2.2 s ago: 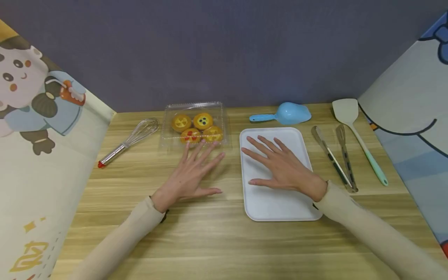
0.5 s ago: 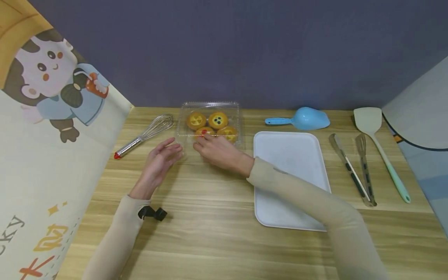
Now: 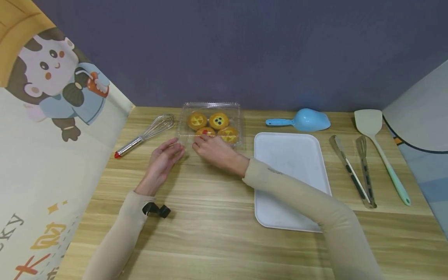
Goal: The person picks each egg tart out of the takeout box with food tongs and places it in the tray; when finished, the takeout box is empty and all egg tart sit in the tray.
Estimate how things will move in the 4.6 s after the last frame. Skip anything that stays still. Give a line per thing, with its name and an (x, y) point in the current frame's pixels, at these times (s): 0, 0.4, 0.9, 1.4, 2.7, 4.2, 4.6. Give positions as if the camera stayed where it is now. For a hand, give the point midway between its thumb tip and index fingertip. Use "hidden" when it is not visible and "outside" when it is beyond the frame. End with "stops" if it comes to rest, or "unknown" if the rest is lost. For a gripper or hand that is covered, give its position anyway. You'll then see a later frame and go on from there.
egg tart with red fruit: (206, 134) (206, 134) (206, 134) (206, 134) hidden (208, 138) (207, 154)
egg tart with yellow fruit: (197, 121) (197, 121) (197, 121) (197, 121) (197, 121) (199, 123) (200, 137)
egg tart with blueberries: (219, 121) (219, 121) (219, 121) (219, 121) (219, 121) (221, 122) (222, 137)
egg tart with yellow fruit: (228, 135) (228, 135) (228, 135) (228, 135) (228, 135) (230, 137) (231, 154)
left hand: (179, 143) (180, 142) (179, 141) (179, 143) (180, 141) (182, 125) (181, 139)
right hand: (201, 145) (200, 145) (201, 144) (201, 144) (204, 139) (245, 107) (248, 104)

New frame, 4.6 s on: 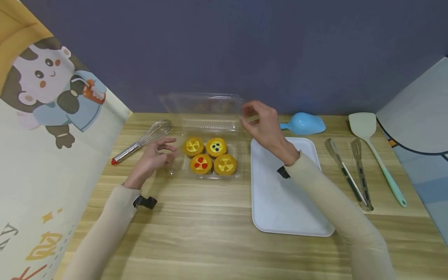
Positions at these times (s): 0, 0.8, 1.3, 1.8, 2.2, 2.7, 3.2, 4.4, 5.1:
clear plastic takeout box: (207, 144) (203, 162) stops
metal food tongs: (354, 173) (354, 173) (354, 173) (354, 173) (354, 173) (354, 173) (350, 179) (334, 167) (272, 159)
egg tart with red fruit: (201, 164) (195, 186) stops
egg tart with yellow fruit: (194, 146) (187, 164) stops
egg tart with blueberries: (216, 147) (212, 166) stops
egg tart with yellow fruit: (225, 165) (221, 187) stops
left hand: (176, 148) (168, 167) stops
right hand: (243, 114) (239, 142) (239, 146) (249, 149) (288, 153) (356, 163) (365, 174) (341, 165) (279, 159)

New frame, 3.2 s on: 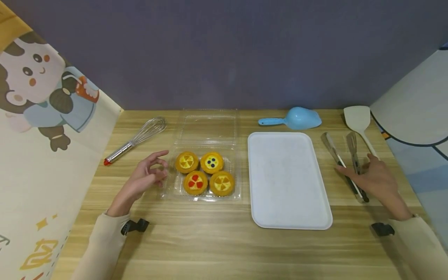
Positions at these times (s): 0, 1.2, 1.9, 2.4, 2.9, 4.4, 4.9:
metal food tongs: (350, 167) (335, 155) (278, 150) (243, 160) (233, 167) (221, 161) (217, 161)
right hand: (362, 162) (339, 154) (280, 151) (245, 162) (231, 171) (222, 166) (217, 165)

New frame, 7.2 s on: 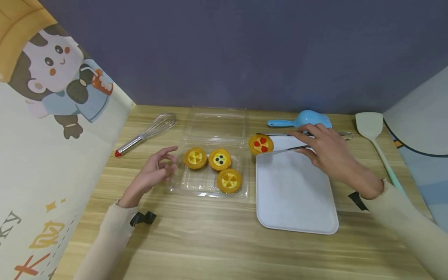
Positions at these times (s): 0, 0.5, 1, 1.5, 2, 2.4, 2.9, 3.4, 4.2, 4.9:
metal food tongs: (298, 142) (305, 143) (303, 143) (302, 142) (303, 143) (303, 142) (289, 140) (235, 151) (215, 156) (213, 158)
egg tart with red fruit: (261, 145) (272, 146) (270, 146) (270, 146) (270, 146) (263, 146) stops
egg tart with yellow fruit: (195, 158) (195, 158) (195, 158) (195, 158) (195, 158) (195, 158) (195, 158) (195, 158) (190, 164) (190, 167)
right hand: (296, 142) (305, 144) (302, 144) (302, 144) (302, 144) (302, 143) (286, 141) (233, 152) (211, 157) (211, 160)

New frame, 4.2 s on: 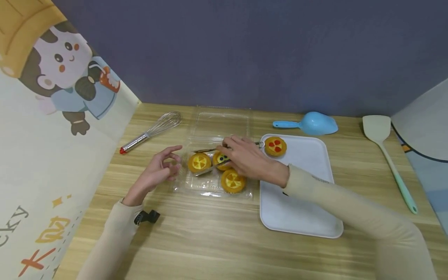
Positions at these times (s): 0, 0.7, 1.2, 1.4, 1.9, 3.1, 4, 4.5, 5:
metal food tongs: (225, 156) (223, 157) (222, 158) (225, 158) (245, 154) (333, 151) (337, 154) stops
egg tart with yellow fruit: (199, 163) (199, 166) (198, 167) (199, 167) (214, 158) (296, 145) (303, 146) stops
right hand: (222, 156) (221, 159) (220, 161) (223, 161) (243, 155) (330, 152) (337, 155) stops

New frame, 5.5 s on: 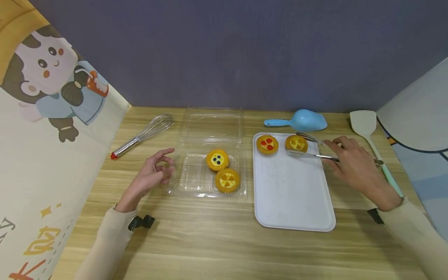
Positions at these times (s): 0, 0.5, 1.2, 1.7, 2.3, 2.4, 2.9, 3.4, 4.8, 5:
metal food tongs: (330, 152) (327, 149) (272, 147) (244, 155) (237, 154) (235, 154) (234, 155) (235, 155) (242, 156) (250, 155)
egg tart with blueberries: (217, 160) (217, 160) (217, 160) (217, 160) (215, 160) (213, 160) (208, 161) (208, 161) (212, 158) (219, 156)
right hand: (329, 153) (324, 150) (268, 150) (240, 156) (233, 157) (230, 157) (230, 157) (230, 157) (239, 157) (249, 156)

